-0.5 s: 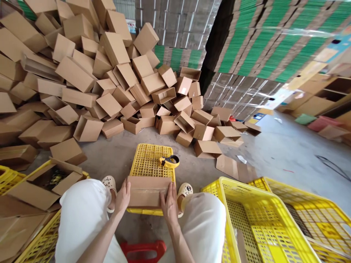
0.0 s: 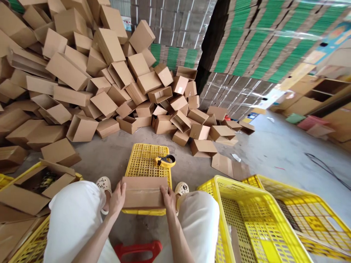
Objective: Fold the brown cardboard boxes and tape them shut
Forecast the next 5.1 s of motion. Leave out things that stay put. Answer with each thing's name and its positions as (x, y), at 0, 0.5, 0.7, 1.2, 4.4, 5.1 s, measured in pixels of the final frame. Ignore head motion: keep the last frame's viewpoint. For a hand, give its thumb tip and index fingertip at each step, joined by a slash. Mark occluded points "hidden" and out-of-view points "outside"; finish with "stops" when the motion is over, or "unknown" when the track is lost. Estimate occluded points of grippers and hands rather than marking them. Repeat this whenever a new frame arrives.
taped brown cardboard box: (144, 192) (144, 193) (143, 192) (145, 192) (149, 183) (160, 176)

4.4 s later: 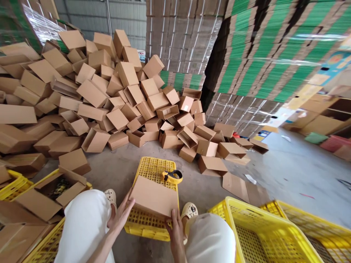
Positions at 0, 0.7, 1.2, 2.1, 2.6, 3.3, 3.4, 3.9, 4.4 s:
taped brown cardboard box: (155, 199) (166, 190) (166, 206) (164, 203) (164, 200) (162, 200) (161, 200) (162, 203) (163, 203)
right hand: (175, 210)/(175, 206) (177, 202)/(185, 192) (177, 209)/(182, 196) (173, 180)/(171, 182) (174, 179)/(171, 180) (167, 176)/(166, 185) (164, 176)/(164, 185) (170, 177)/(168, 187) (166, 184)/(165, 181)

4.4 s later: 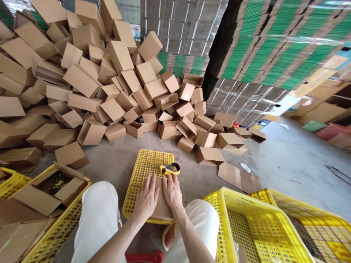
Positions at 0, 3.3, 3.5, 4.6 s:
taped brown cardboard box: (160, 200) (150, 201) stops
left hand: (157, 188)/(155, 174) (134, 190)/(131, 190) (130, 187)/(131, 187) (136, 190)/(129, 188)
right hand: (164, 181)/(162, 177) (166, 197)/(172, 191) (153, 205)/(160, 193) (163, 193)/(168, 193)

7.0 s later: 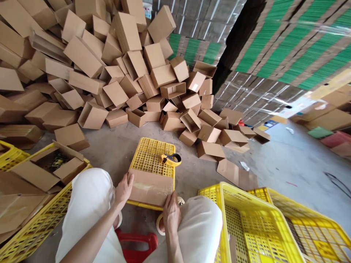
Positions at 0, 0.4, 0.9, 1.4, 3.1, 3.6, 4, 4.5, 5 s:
left hand: (132, 176)/(129, 174) (132, 176)/(129, 174) (132, 176)/(129, 174) (131, 175)/(130, 174) (142, 171)/(140, 168) (147, 172)/(146, 160) (156, 175)/(155, 162) (153, 177)/(153, 162) (157, 174)/(153, 163)
right hand: (169, 195)/(172, 190) (151, 191)/(157, 181) (160, 191)/(170, 183) (143, 191)/(148, 179) unknown

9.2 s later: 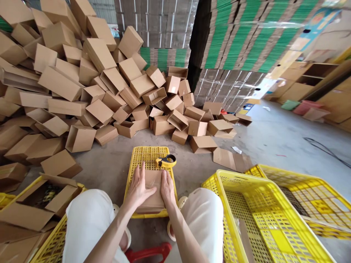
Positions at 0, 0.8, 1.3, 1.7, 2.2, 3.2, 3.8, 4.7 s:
left hand: (153, 186)/(143, 162) (144, 180)/(141, 166) (138, 187)/(139, 168) (137, 180)/(138, 169) (136, 182)/(138, 170) (133, 188)/(137, 181) (137, 189)/(138, 175) unknown

